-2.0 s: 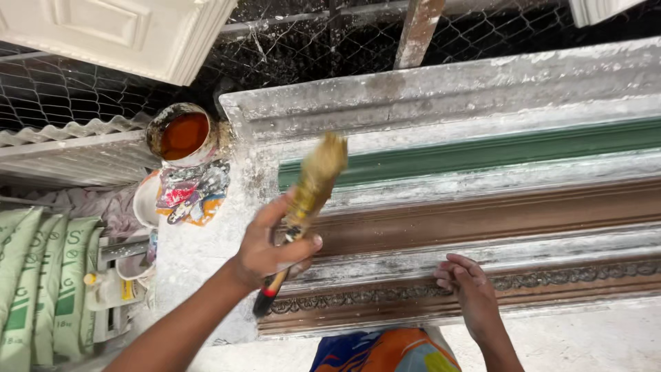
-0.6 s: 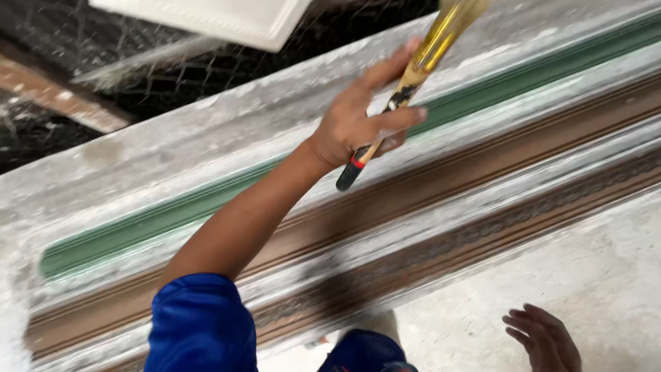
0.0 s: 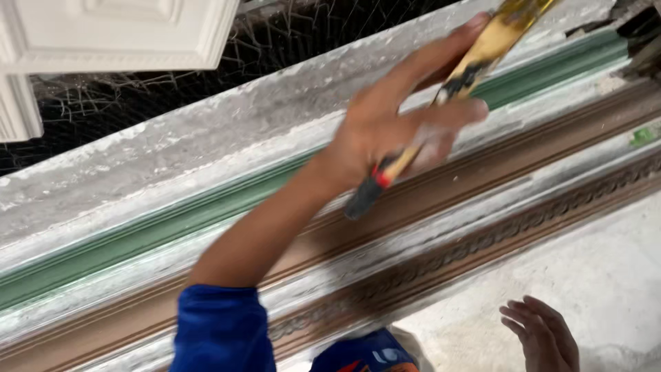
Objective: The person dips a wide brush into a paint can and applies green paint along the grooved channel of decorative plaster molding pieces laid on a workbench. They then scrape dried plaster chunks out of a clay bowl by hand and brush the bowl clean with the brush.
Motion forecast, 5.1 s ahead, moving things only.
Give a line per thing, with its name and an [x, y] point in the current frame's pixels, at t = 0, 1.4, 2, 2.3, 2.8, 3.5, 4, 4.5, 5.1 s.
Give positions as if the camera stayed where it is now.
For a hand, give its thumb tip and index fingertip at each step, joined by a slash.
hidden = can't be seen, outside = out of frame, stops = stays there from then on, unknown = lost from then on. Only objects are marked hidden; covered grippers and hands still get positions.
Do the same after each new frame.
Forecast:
wide paintbrush with black-tipped wooden handle: [454, 93] [628, 29] [569, 210] [583, 197] outside [554, 218] [441, 271] [308, 327] outside
left hand: [413, 138]/[427, 127] [632, 27]/[616, 6] [578, 221]/[582, 202] [589, 209]/[593, 194] outside [550, 231]/[563, 219] [438, 281]/[452, 269] [304, 340]/[321, 317] outside
right hand: [539, 323]/[530, 306] outside outside outside/[654, 274] outside outside [533, 349]/[520, 332] outside outside

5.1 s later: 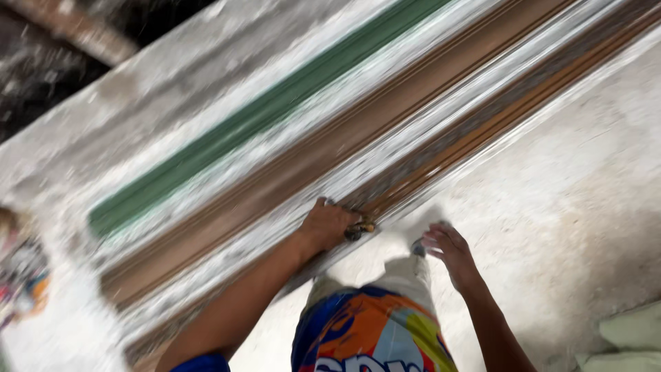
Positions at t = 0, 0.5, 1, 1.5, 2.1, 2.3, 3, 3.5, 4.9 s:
wide paintbrush with black-tipped wooden handle: [358, 227] [236, 316] [171, 353] [119, 349] [296, 235] [351, 190] [569, 44] outside outside
left hand: [345, 232]/[357, 222] [225, 319]/[236, 307] outside/[168, 346] [128, 353]/[127, 330] [300, 235]/[294, 232] [359, 196]/[355, 183] [579, 48]/[575, 30] outside outside
right hand: [438, 233]/[431, 226] [339, 271]/[335, 268] [296, 282]/[295, 282] [307, 284]/[307, 281] [388, 268]/[381, 262] [440, 251]/[432, 245] [656, 154]/[635, 153] outside outside

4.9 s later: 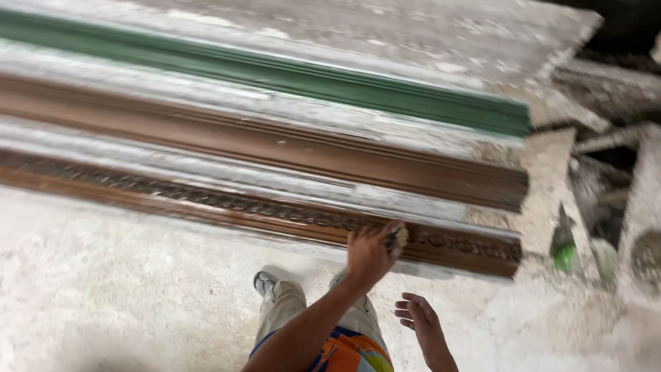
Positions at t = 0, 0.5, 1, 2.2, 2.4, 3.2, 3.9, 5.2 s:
wide paintbrush with black-tipped wooden handle: [395, 238] [170, 181] [3, 140] outside outside outside [25, 114] [370, 189]
left hand: [400, 244]/[399, 220] [176, 185]/[161, 165] [6, 142]/outside outside outside outside [15, 118]/[33, 111] [362, 195]/[367, 183]
right hand: [412, 304]/[403, 298] [278, 236]/[278, 236] [123, 184]/[129, 183] outside outside outside outside/[18, 259] [336, 323]/[342, 314]

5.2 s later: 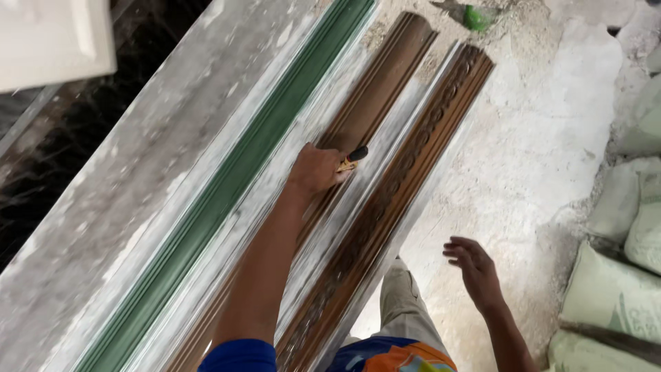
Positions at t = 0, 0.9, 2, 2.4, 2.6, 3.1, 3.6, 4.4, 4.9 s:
wide paintbrush with black-tipped wooden handle: [345, 164] [433, 27] [211, 298] outside outside outside outside outside outside
left hand: [348, 174]/[337, 165] [440, 28]/[449, 3] [217, 291]/[203, 288] outside outside outside outside outside outside
right hand: [460, 247]/[453, 238] [481, 113]/[464, 115] [390, 160]/[394, 154] [234, 344]/[227, 333] outside outside outside outside outside

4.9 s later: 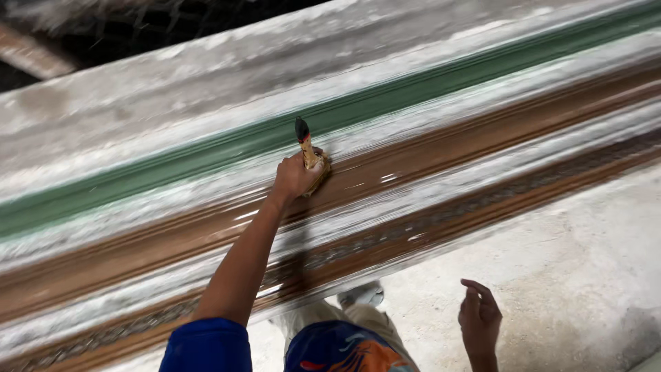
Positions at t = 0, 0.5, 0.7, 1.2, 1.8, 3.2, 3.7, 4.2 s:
wide paintbrush with black-tipped wooden handle: [311, 157] [448, 113] [502, 99] [587, 75] outside [510, 122] [362, 162] [186, 225]
left hand: [321, 163]/[319, 153] [459, 117]/[454, 108] [513, 103]/[504, 95] [601, 81]/[591, 74] outside [518, 119]/[500, 112] [368, 162]/[348, 158] [194, 228]/[179, 229]
right hand: [469, 292]/[463, 284] [598, 287]/[584, 279] [637, 265]/[620, 261] outside outside [611, 115]/[593, 120] [454, 165]/[444, 167] [312, 197]/[308, 199]

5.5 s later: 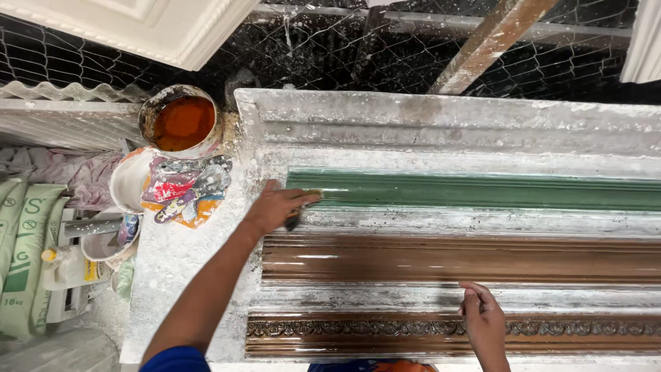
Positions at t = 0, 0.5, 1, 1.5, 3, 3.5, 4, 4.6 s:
wide paintbrush with black-tipped wooden handle: [299, 207] [325, 212] [481, 210] [590, 202] outside outside outside outside
left hand: [300, 213]/[319, 197] [326, 220]/[340, 209] [476, 215]/[493, 210] [588, 212]/[591, 199] outside outside outside outside
right hand: [468, 292]/[462, 285] [491, 314]/[485, 306] [539, 363]/[530, 354] outside outside outside outside outside

